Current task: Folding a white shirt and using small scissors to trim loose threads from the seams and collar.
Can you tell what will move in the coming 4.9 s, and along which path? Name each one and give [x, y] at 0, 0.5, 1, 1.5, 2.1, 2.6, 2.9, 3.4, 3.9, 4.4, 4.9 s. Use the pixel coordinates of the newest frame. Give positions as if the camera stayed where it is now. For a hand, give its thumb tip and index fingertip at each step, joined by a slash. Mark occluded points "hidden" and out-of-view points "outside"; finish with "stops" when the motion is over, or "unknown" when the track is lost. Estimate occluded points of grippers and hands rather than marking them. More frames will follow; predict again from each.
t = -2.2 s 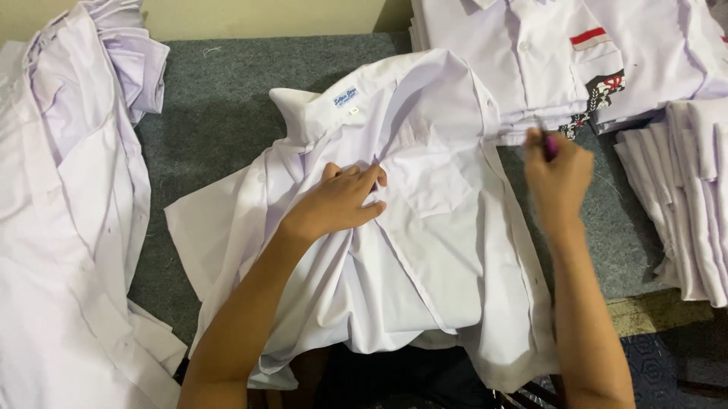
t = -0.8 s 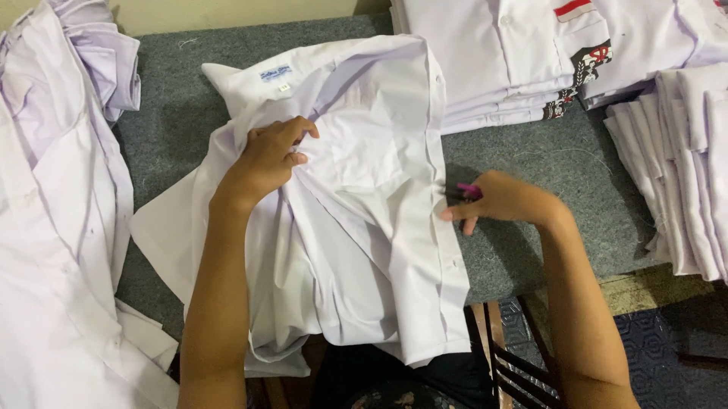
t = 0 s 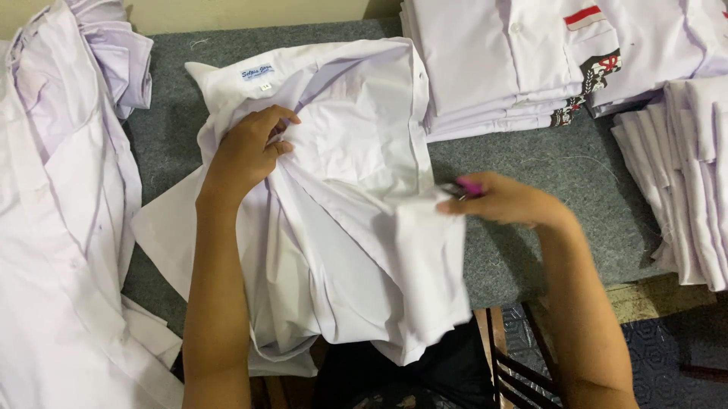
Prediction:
white collared shirt with blue label: [318, 204] [331, 196] [330, 197] [332, 196] [348, 197] [359, 216] [349, 214] [341, 213] [340, 204] [338, 195] [332, 194]
pink-handled thread snips: [464, 187] [524, 150] [551, 160] [592, 136] [548, 150] [566, 158] [593, 157] [586, 186] [618, 201] [579, 200] [566, 202]
left hand: [292, 146]/[295, 122] [285, 136]/[290, 113] [285, 136]/[288, 114] [284, 136]/[287, 112] [322, 133]/[325, 115] [501, 231]/[540, 124] [479, 154]/[473, 130] [478, 176]/[494, 135] [511, 206]/[506, 201] [497, 206]/[486, 208] [489, 207]/[474, 211]
right hand: [438, 208]/[452, 221] [498, 168]/[525, 187] [526, 183]/[524, 187] [540, 148]/[551, 158] [495, 163]/[496, 154] [513, 160]/[500, 158] [538, 158]/[523, 154] [515, 189]/[522, 176] [549, 191]/[533, 193] [521, 198]/[530, 206] [513, 202]/[513, 208]

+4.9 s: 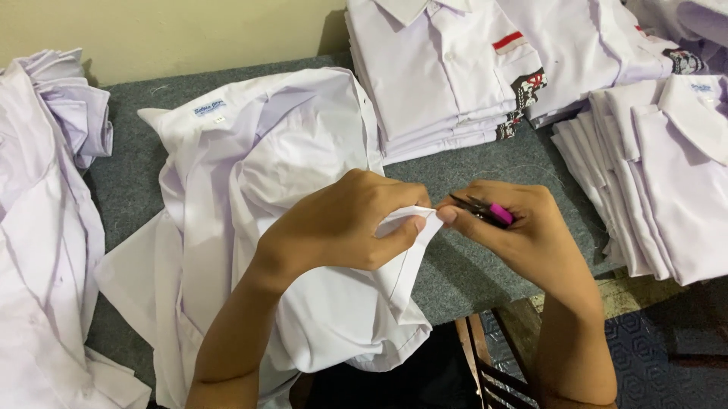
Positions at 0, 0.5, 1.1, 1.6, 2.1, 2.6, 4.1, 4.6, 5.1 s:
pink-handled thread snips: [487, 211] [488, 216] [517, 214] [520, 226] [539, 225] [541, 231] [492, 235] [473, 240] [473, 234]
left hand: [419, 223]/[408, 228] [422, 220]/[415, 222] [435, 225]/[436, 218] [433, 216]/[431, 175] [440, 224]/[433, 179] [444, 222]/[454, 195] [440, 232]/[446, 223] [441, 238]/[448, 229] [442, 231]/[445, 218]
right hand: [441, 215]/[444, 221] [437, 223]/[444, 210] [469, 198]/[475, 201] [449, 249]/[469, 200] [458, 220]/[475, 218] [456, 206]/[470, 204] [460, 256]/[482, 209] [457, 251]/[471, 213] [458, 246]/[470, 211]

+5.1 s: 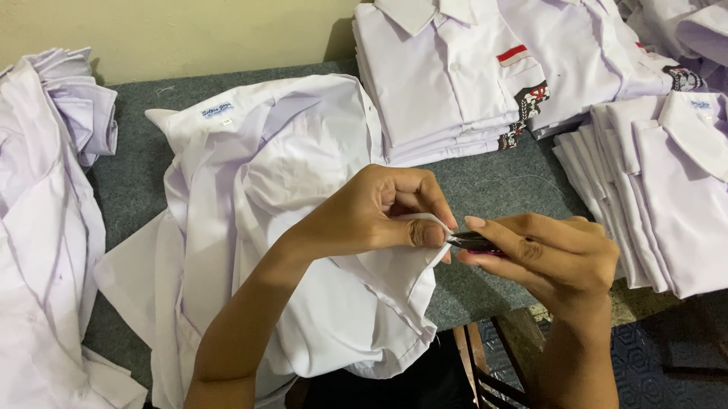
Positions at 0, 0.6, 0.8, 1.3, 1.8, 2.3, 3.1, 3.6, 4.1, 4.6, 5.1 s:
pink-handled thread snips: [475, 243] [477, 242] [519, 241] [523, 237] [546, 224] [515, 256] [523, 247] [521, 250] [520, 228] [522, 222] [554, 222]
left hand: [446, 240]/[449, 227] [445, 237]/[449, 224] [445, 234]/[446, 218] [444, 238]/[445, 190] [441, 210]/[453, 183] [440, 200]/[438, 199] [451, 231]/[463, 217] [447, 227]/[463, 218] [481, 285]/[459, 206] [450, 216]/[444, 190] [445, 215]/[449, 177]
right hand: [460, 255]/[474, 221] [465, 249]/[477, 224] [491, 254]/[513, 212] [463, 246]/[463, 218] [481, 220]/[512, 239] [454, 254]/[449, 234] [466, 238]/[468, 224] [469, 231]/[483, 226] [486, 202]/[498, 202] [476, 203]/[491, 203] [516, 201]/[521, 211]

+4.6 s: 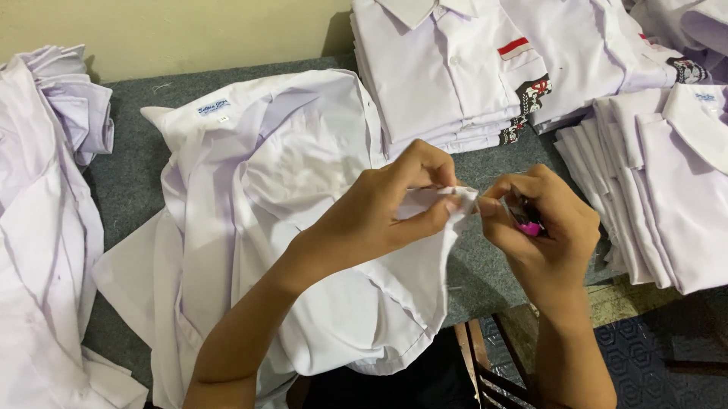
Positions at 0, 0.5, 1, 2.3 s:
pink-handled thread snips: [524, 218] [558, 218] [514, 225] [507, 217]
right hand: [478, 198]/[493, 199] [519, 196]/[524, 206] [486, 244]/[502, 200] [478, 226]/[499, 201]

